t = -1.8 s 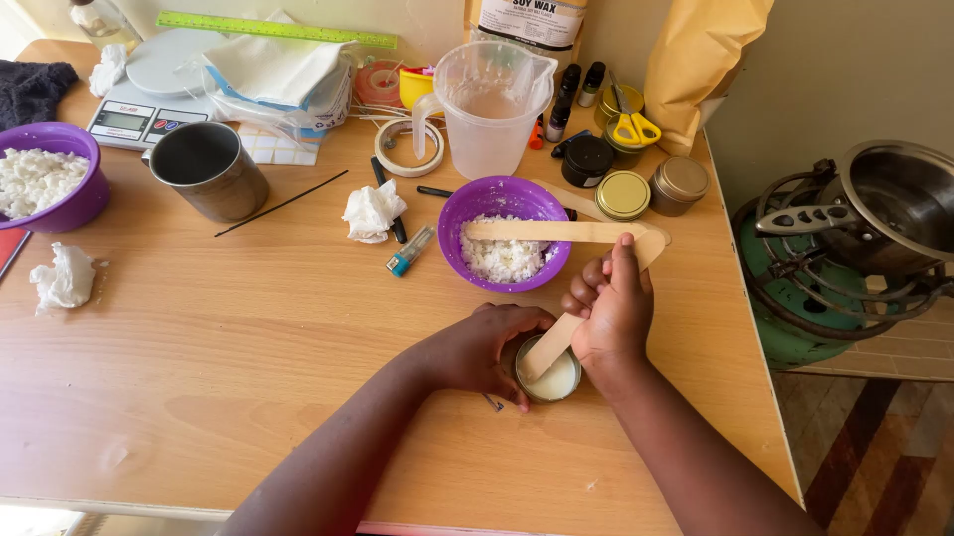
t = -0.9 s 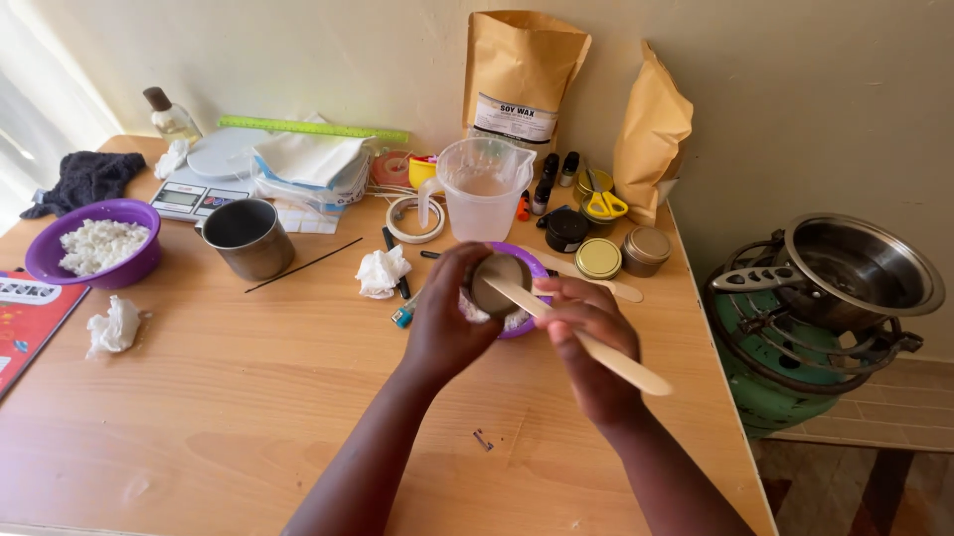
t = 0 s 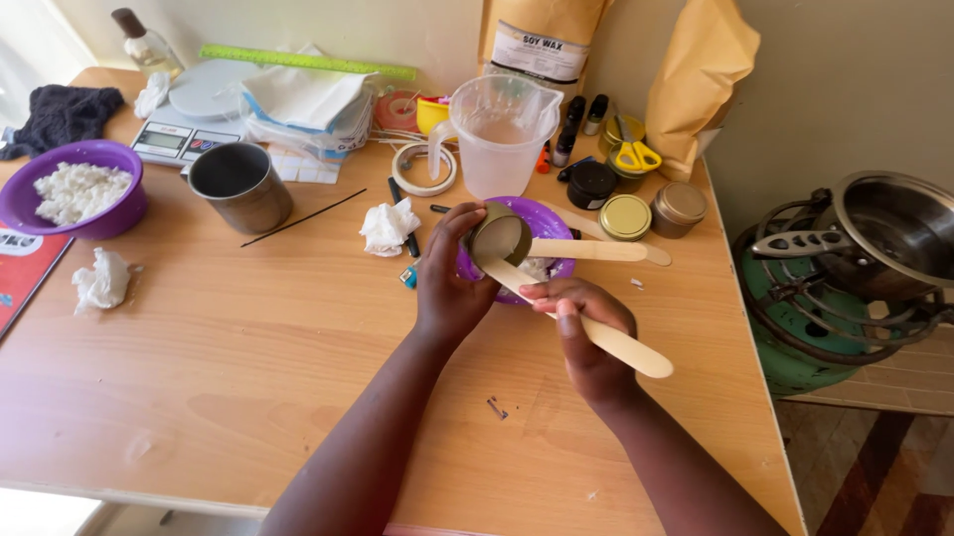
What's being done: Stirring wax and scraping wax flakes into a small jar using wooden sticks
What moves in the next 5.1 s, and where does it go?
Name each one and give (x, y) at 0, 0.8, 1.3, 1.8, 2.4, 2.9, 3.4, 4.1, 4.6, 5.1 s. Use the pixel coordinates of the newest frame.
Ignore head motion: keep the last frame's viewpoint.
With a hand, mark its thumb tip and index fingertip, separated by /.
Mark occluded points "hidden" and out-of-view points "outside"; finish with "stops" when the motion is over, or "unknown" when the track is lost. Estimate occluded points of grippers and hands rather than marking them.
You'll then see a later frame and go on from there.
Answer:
small round metal tin of wax: (499, 238) (499, 244) (513, 249) (504, 244) (509, 243) (519, 244) (517, 238) (467, 222) (558, 379) (552, 369)
wide wooden craft stick: (575, 317) (601, 286) (600, 296) (607, 302) (606, 299) (616, 298) (611, 306) (626, 284) (615, 288) (572, 322)
left hand: (506, 253)/(482, 213) (506, 255)/(487, 215) (518, 261)/(506, 223) (508, 253)/(497, 219) (508, 249)/(501, 223) (515, 252)/(522, 229) (508, 247)/(521, 226) (464, 237)/(449, 197) (554, 431)/(552, 355) (545, 308)/(553, 280)
right hand: (556, 301)/(538, 313) (616, 269)/(581, 273) (609, 274)/(577, 289) (606, 288)/(579, 297) (598, 281)/(576, 293) (593, 273)/(569, 290) (588, 287)/(572, 287) (642, 258)/(605, 274) (608, 268)/(601, 270) (541, 308)/(567, 287)

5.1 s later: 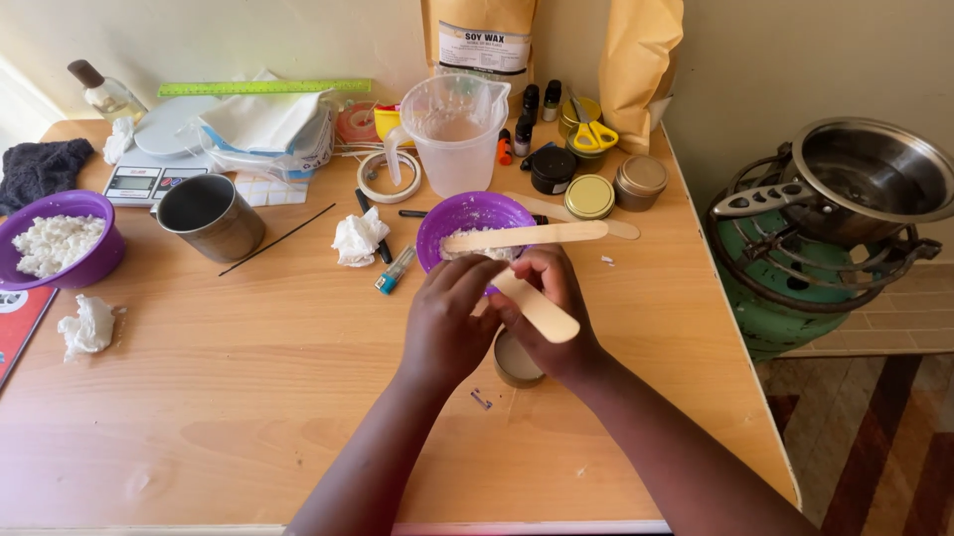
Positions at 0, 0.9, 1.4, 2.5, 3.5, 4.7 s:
wide wooden craft stick: (529, 304) (371, 267) (391, 268) (404, 276) (396, 271) (389, 270)
wide wooden craft stick: (525, 235) (530, 245) (512, 260) (512, 260) (506, 268) (506, 267)
left hand: (504, 294)/(506, 266) (391, 244)/(380, 255) (414, 245)/(399, 261) (421, 253)/(407, 268) (410, 249)/(397, 266) (405, 251)/(389, 272)
right hand: (496, 294)/(520, 271) (565, 234)/(552, 228) (538, 270)/(526, 259) (530, 270)/(518, 257) (528, 277)/(514, 266) (530, 282)/(514, 268)

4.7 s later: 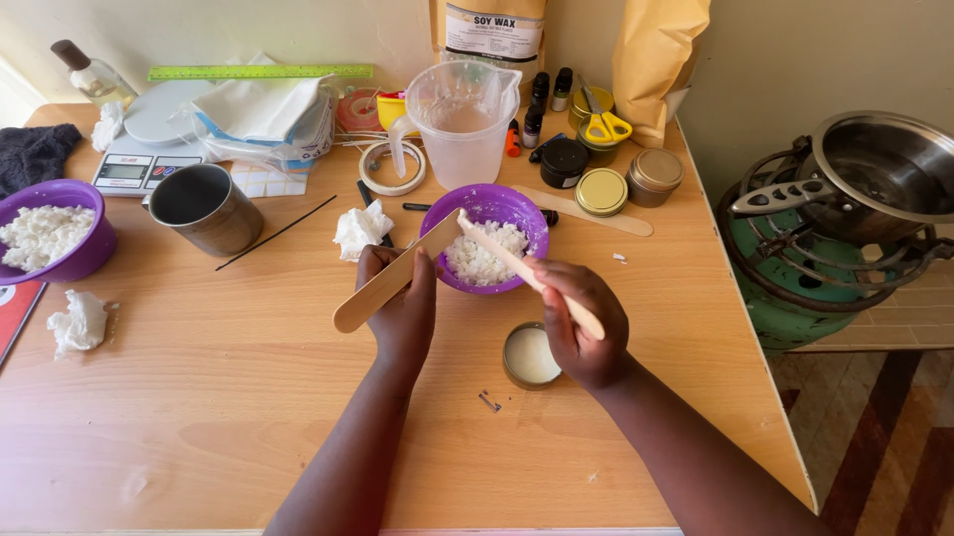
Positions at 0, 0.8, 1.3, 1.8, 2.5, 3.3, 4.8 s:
wide wooden craft stick: (398, 271) (402, 266) (457, 279) (442, 282) (538, 334) (588, 286) (644, 286)
wide wooden craft stick: (531, 277) (540, 257) (547, 239) (531, 229) stops
left hand: (415, 251)/(398, 274) (413, 248)/(396, 271) (458, 274)/(462, 284) (448, 265)/(443, 275) (538, 360)/(515, 302) (524, 355)/(517, 292) (518, 383)/(529, 321)
right hand: (551, 289)/(534, 275) (557, 265)/(542, 248) (582, 230)/(594, 229) (601, 245)/(653, 221) (536, 318)/(533, 304) (622, 244)/(592, 260) (730, 240)/(666, 266)

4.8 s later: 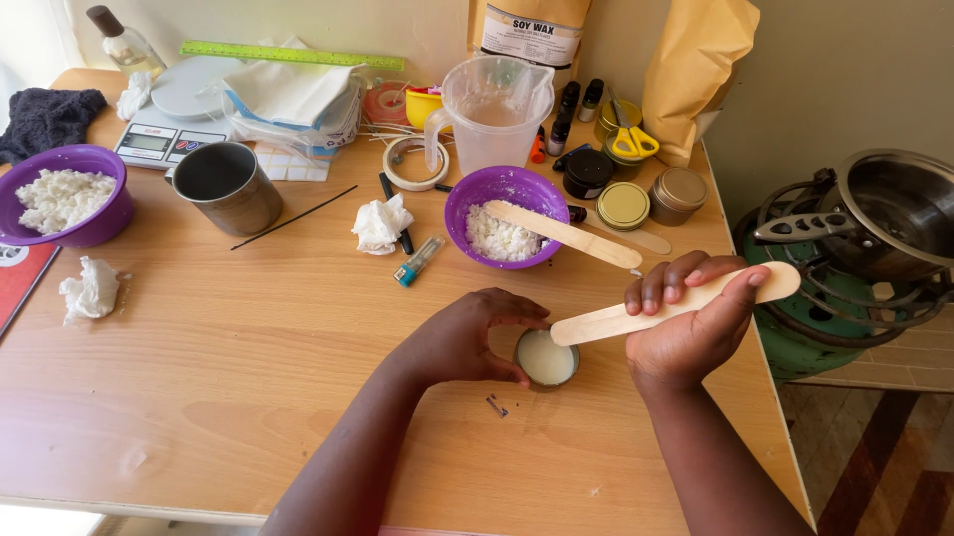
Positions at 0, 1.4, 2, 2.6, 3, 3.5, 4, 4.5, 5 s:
wide wooden craft stick: (674, 304) (673, 304) (664, 303) (648, 300) (643, 303) (644, 305) (642, 303) (639, 304) (630, 305)
left hand: (533, 390)/(548, 329) (539, 379)/(553, 294) (543, 381)/(556, 289) (557, 405)/(563, 311) stops
right hand: (768, 266)/(698, 286) (767, 269)/(697, 289) (746, 261)/(684, 287) (734, 254)/(663, 278) (724, 261)/(665, 292) (724, 267)/(666, 300) (721, 268)/(664, 297) (718, 268)/(663, 296) (708, 268)/(653, 297)

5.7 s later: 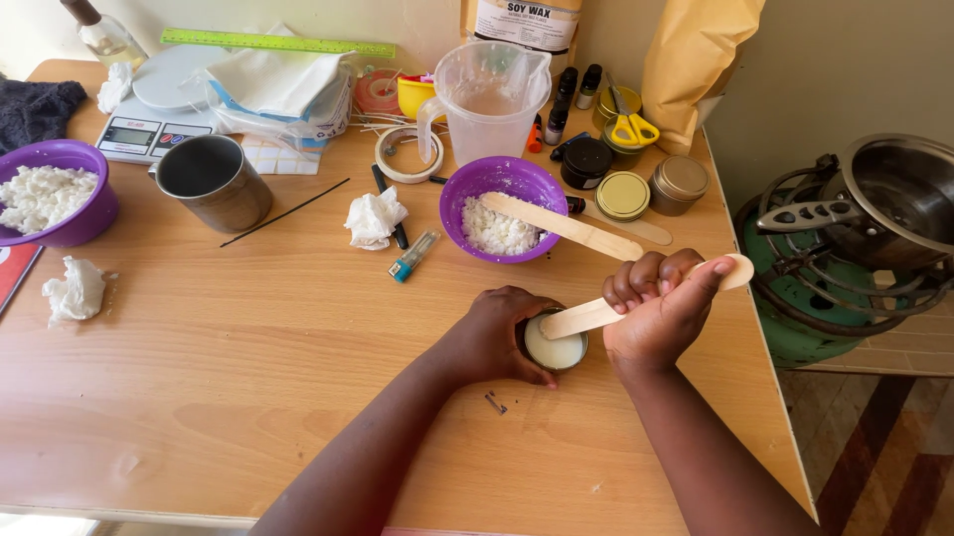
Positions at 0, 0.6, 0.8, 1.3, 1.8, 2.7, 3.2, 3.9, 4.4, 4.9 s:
wide wooden craft stick: (645, 296) (641, 295) (641, 295) (641, 294) (637, 294) (632, 295) (629, 296) (635, 293) (633, 293) (625, 294)

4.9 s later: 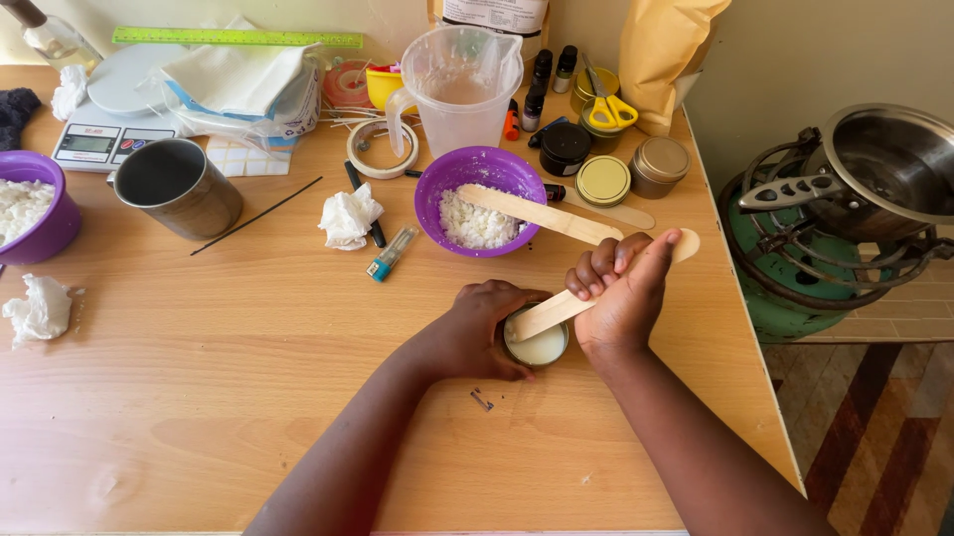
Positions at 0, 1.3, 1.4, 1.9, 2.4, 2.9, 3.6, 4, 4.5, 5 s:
wide wooden craft stick: (604, 286) (611, 283) (611, 283) (617, 294) (615, 295) (598, 295) (607, 297) (601, 312) (616, 323) (613, 315)
right hand: (680, 230)/(623, 268) (673, 221)/(638, 269) (675, 223)/(639, 271) (662, 267)/(589, 294) (584, 256)/(583, 316) (554, 267)/(571, 320) (563, 264)/(579, 315) (553, 284)/(575, 332) (566, 291)/(587, 342) (567, 281)/(584, 328)

